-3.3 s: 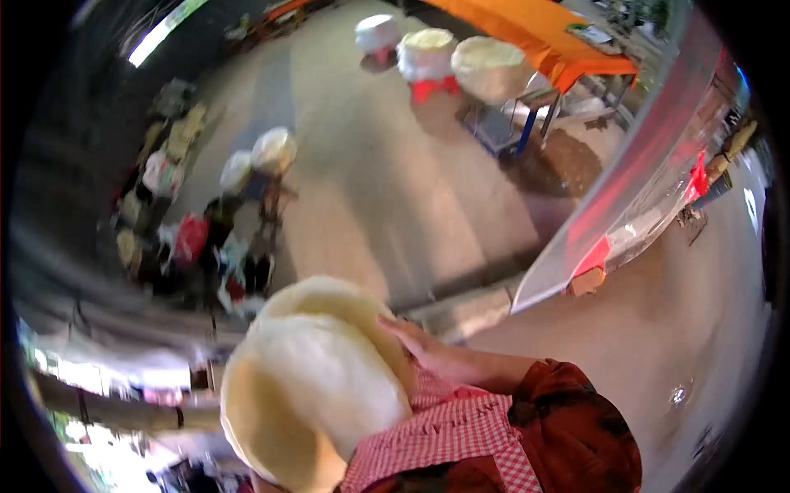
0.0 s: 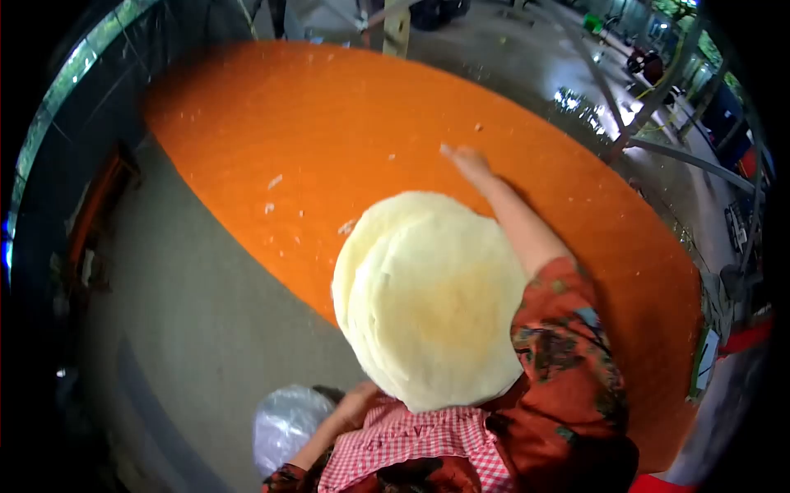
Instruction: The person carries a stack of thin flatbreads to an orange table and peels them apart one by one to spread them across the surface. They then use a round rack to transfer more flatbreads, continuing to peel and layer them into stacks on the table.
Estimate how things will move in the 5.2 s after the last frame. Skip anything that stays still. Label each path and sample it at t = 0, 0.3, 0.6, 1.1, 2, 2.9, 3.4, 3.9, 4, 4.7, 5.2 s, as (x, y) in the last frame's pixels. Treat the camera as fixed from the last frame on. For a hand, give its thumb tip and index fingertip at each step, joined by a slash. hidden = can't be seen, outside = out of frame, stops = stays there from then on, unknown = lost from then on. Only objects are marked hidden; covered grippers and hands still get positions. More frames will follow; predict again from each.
stack of flatbreads on a round rack: (430, 299) (431, 300) (431, 304) (405, 315) (429, 307) (422, 319) (434, 308) (429, 307) (427, 304) (432, 288) (393, 250)
thin round flatbread: (447, 311) (449, 312) (449, 307) (453, 305) (640, 360) stops
thin round flatbread: hidden hidden hidden hidden (445, 299) (451, 293) (587, 226) (650, 267) stops
thin round flatbread: hidden hidden hidden hidden hidden hidden (437, 316) (439, 315) (440, 313) (445, 306) (394, 259)
left hand: (367, 378)/(380, 383) (334, 352)/(352, 350) (344, 344)/(363, 342) (329, 356)/(337, 352) (349, 351)/(359, 349) (337, 370)/(350, 369) (337, 367)/(350, 366) (346, 339)/(368, 343) (342, 338)/(364, 340) (326, 285)/(350, 285) (317, 214)/(331, 216)
right hand: (445, 153)/(454, 158) (410, 341)/(413, 304) (405, 384)/(410, 343) (404, 371)/(408, 350) (559, 387)/(574, 364) (407, 374)/(410, 359) (674, 278)/(670, 268) (411, 392)/(423, 366) (368, 385)/(380, 353) (363, 297)/(382, 282) (339, 217)/(348, 205)

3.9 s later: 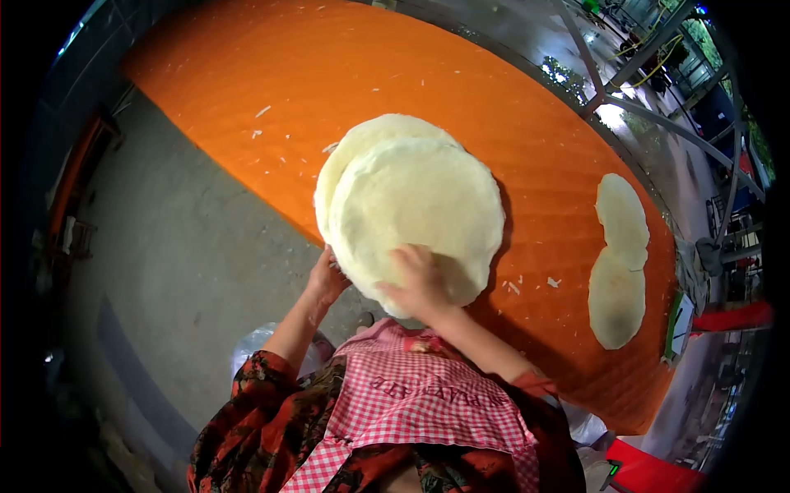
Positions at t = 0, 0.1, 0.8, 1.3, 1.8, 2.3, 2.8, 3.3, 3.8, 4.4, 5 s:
stack of flatbreads on a round rack: (409, 214) (407, 211) (412, 196) (374, 165) (340, 152) (330, 145) (300, 128) (278, 112) (284, 114) (292, 117) (282, 111)
thin round flatbread: (417, 227) (420, 225) (420, 210) (380, 179) (521, 251) (511, 266) stops
thin round flatbread: hidden hidden hidden hidden (385, 210) (378, 199) (349, 177) (337, 140) (337, 142) (521, 125) (527, 129)
thin round flatbread: hidden hidden hidden hidden hidden hidden hidden hidden hidden (320, 141) (310, 127)
left hand: (327, 245)/(348, 251) (323, 244)/(345, 248) (310, 188)/(333, 190) (304, 133)/(317, 135) (282, 130)/(288, 136) (279, 121)/(285, 128) (246, 122)/(254, 124) (233, 148)/(243, 153) stops
right hand: (392, 282)/(404, 253) (349, 277)/(362, 241) (348, 184)/(366, 175) (326, 128)/(335, 119) (548, 202)/(564, 200) (337, 234)/(334, 218) (323, 179)/(324, 171) (231, 125)/(245, 101) (243, 123)/(251, 123) (428, 50)/(453, 46) (234, 134)/(241, 122)

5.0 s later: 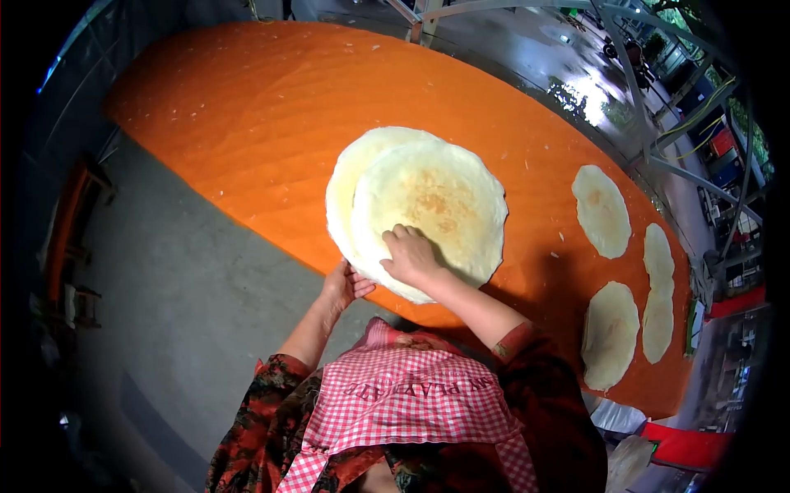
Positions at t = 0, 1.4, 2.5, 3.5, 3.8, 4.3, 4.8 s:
stack of flatbreads on a round rack: (416, 213) (410, 210) (401, 190) (285, 148) (288, 149) (288, 150) (304, 155)
thin round flatbread: (432, 222) (584, 256) stops
thin round flatbread: hidden (436, 224) (524, 140) stops
thin round flatbread: hidden hidden (412, 184) (231, 124) (246, 130) (488, 187) (458, 189)
thin round flatbread: hidden hidden hidden hidden hidden (440, 180) (474, 184)
left hand: (344, 255)/(363, 268) (343, 257)/(362, 269) (312, 180)/(327, 186) (237, 193)/(245, 195) (239, 194)/(246, 197) (238, 194)/(243, 197) (239, 195)/(250, 197)
right hand: (386, 261)/(390, 241) (408, 266)/(409, 252) (446, 255)/(441, 251) (248, 167)/(255, 162) (269, 158)/(273, 165) (540, 267)/(528, 270) (431, 208)/(444, 189)

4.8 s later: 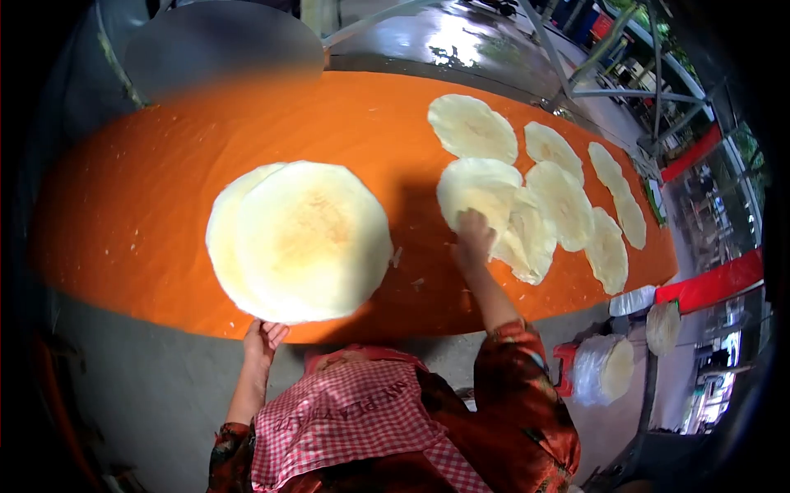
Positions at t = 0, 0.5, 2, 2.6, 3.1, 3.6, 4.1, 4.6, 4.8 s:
stack of flatbreads on a round rack: (300, 242) (301, 241) (304, 241) (297, 240) (301, 242) (295, 242) (248, 248) (228, 230) (217, 235)
thin round flatbread: (516, 234) (516, 234) (498, 214) (498, 243) stops
thin round flatbread: (478, 197) (473, 138) (399, 154) (399, 154) (395, 150) stops
thin round flatbread: hidden hidden hidden hidden hidden (321, 254) (315, 235) (277, 239) (248, 248)
left hand: (256, 318)/(269, 314) (258, 316)/(270, 312) (261, 318)/(272, 315) (260, 320)/(268, 314) (261, 315)/(270, 311) (257, 314)/(268, 310) (220, 298)/(235, 295) (179, 257)/(189, 254) (158, 241)/(170, 239)
right hand: (461, 237)/(467, 216) (477, 125)/(477, 125) (533, 184)/(533, 179) (535, 237)/(538, 237) (375, 155)/(376, 155) (326, 201)/(319, 185) (249, 299)/(243, 267) (199, 263)/(202, 258) (175, 256)/(180, 256)

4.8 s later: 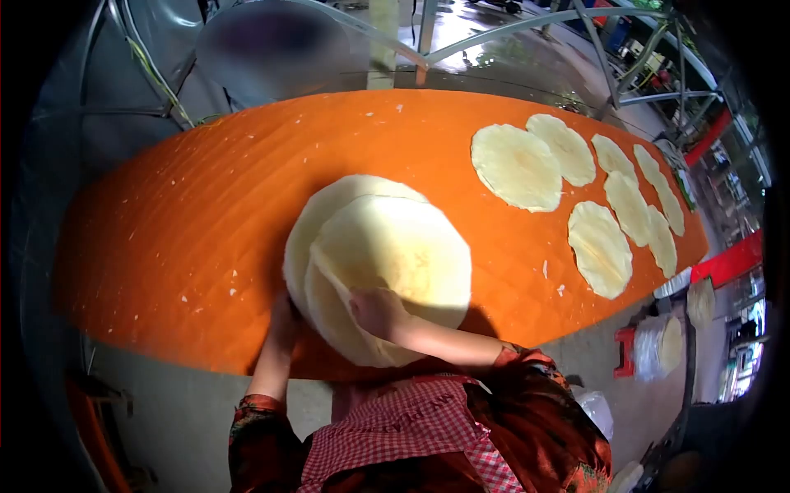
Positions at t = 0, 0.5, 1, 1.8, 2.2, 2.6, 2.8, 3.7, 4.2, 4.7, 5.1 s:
stack of flatbreads on a round rack: (377, 269) (318, 290) (317, 288) (324, 287) (321, 285) (304, 292) (262, 289) (216, 297) (226, 290) (226, 291) (232, 287)
thin round flatbread: (390, 277) (516, 265) (503, 280) stops
thin round flatbread: hidden (378, 293) (364, 289) (448, 173) (432, 148) stops
thin round flatbread: hidden hidden hidden (359, 298) (358, 298) (340, 301) (301, 293) (242, 286) (242, 282) (388, 231) (384, 231)
thin round flatbread: hidden hidden hidden hidden hidden hidden hidden hidden hidden (345, 243) (330, 232)
left hand: (290, 283)/(306, 279) (252, 303)/(261, 301) (253, 304)/(262, 302) (254, 303)/(262, 302) (254, 302)/(261, 304) (234, 306)/(243, 309) (210, 322)/(220, 324) (203, 351)/(214, 346) (206, 349)/(217, 344) stops
right hand: (359, 302)/(362, 300) (542, 273)/(560, 252) (275, 365)/(272, 333) (397, 101)/(409, 95) (404, 330)/(414, 339) (365, 341)/(366, 341) (323, 319)/(329, 316) (218, 345)/(224, 334) (221, 330)/(212, 311) (417, 278)/(435, 261) (298, 305)/(292, 279)

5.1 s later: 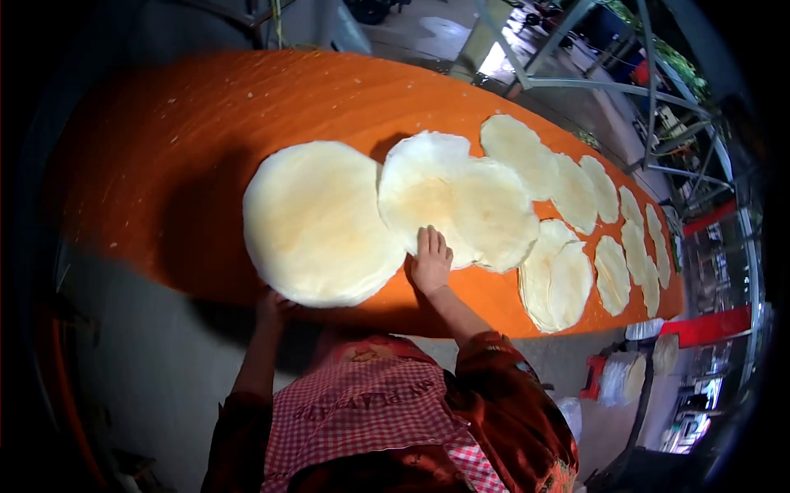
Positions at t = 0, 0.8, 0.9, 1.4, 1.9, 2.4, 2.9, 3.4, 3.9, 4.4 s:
stack of flatbreads on a round rack: (323, 223) (321, 224) (321, 225) (330, 214) (217, 199) (158, 195) (151, 196) (159, 196) (167, 194) (168, 197)
thin round flatbread: (428, 197) (423, 89) (418, 123) stops
thin round flatbread: (323, 222) (321, 224) (321, 225) (330, 212) (218, 197) (158, 193) (131, 193) (137, 194) (153, 187) (218, 99)
left hand: (275, 288)/(283, 289) (273, 285)/(282, 278) (275, 285)/(283, 279) (263, 252)/(272, 250) (173, 247)/(183, 243) (143, 255)/(149, 250) stops
right hand: (420, 256)/(426, 230) (491, 138)/(497, 140) (484, 188)/(487, 188) (422, 262)/(403, 261) (265, 221)/(261, 219) (132, 248)/(124, 220) (131, 239)/(133, 229) (133, 243)/(134, 228) (135, 239)/(137, 232) (233, 148)/(227, 152)

